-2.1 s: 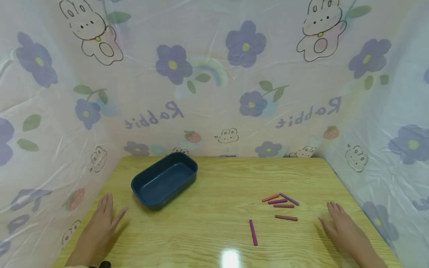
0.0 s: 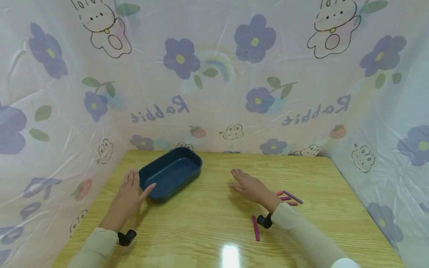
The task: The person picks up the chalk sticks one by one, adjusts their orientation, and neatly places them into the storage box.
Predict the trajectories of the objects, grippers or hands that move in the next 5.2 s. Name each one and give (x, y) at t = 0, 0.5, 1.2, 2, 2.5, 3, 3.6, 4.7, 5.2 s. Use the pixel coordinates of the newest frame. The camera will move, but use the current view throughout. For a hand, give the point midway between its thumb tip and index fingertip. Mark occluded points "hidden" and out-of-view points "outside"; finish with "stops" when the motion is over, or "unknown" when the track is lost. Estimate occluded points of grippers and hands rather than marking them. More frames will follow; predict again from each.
dark blue storage box: (170, 174) (170, 174) (171, 174) (172, 172) (175, 173) (179, 173) (188, 174) (204, 178) (208, 180)
left hand: (145, 179) (146, 180) (147, 177) (147, 175) (151, 173) (157, 171) (167, 169) (185, 168) unknown
right hand: (233, 180) (212, 176) (199, 177) (199, 179) (200, 182) (203, 185) (206, 190) (220, 200) (223, 205)

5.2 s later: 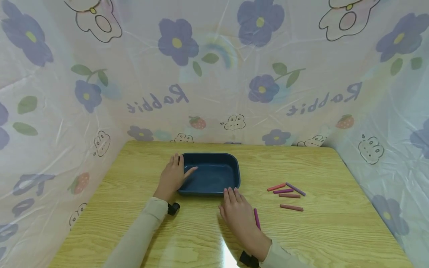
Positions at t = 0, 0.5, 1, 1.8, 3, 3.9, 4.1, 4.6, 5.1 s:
dark blue storage box: (209, 174) (212, 178) (215, 181) stops
right hand: (224, 200) (228, 204) (230, 209) (231, 213) (260, 203) (262, 221) stops

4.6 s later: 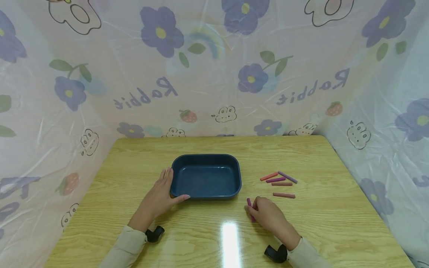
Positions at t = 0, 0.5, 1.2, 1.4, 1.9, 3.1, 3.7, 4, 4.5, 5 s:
magenta chalk stick: (251, 210) (251, 210) (250, 197) (250, 196) (246, 188) (218, 177) (204, 174) (199, 171) (195, 172) (196, 175)
right hand: (252, 212) (253, 210) (251, 197) (252, 194) (248, 186) (220, 174) (206, 171) (200, 169) (196, 170) (197, 174)

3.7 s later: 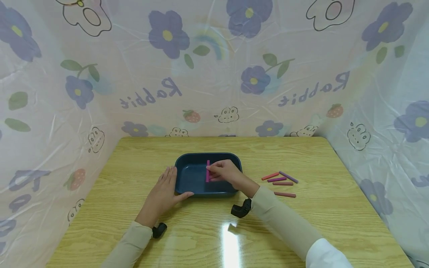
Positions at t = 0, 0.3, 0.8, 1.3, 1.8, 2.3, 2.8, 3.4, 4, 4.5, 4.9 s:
magenta chalk stick: (208, 171) (203, 168) (198, 169) (200, 173) (201, 173) (201, 175) (202, 175) (188, 175) stops
right hand: (209, 170) (203, 168) (199, 169) (200, 173) (201, 174) (201, 174) (201, 175) (202, 175) (202, 174) (201, 172) (206, 167)

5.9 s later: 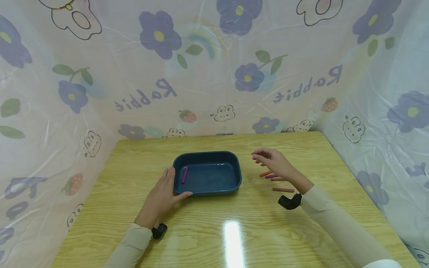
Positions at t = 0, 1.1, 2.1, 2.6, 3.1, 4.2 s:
dusty pink chalk stick: (283, 190) (283, 190) (281, 190) (281, 190) (281, 190) (275, 182)
right hand: (256, 156) (286, 183) (281, 191) (281, 193) (280, 192) (271, 178)

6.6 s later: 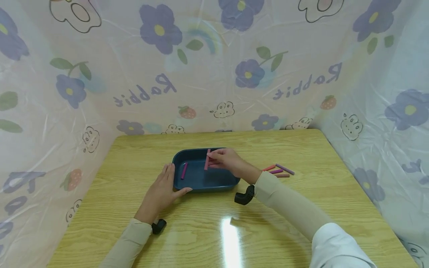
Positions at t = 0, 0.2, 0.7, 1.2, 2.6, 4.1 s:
dusty pink chalk stick: (207, 159) (202, 160) (195, 161) (190, 166) (185, 172) (184, 171)
right hand: (210, 156) (205, 156) (196, 159) (191, 163) (187, 169) (187, 169)

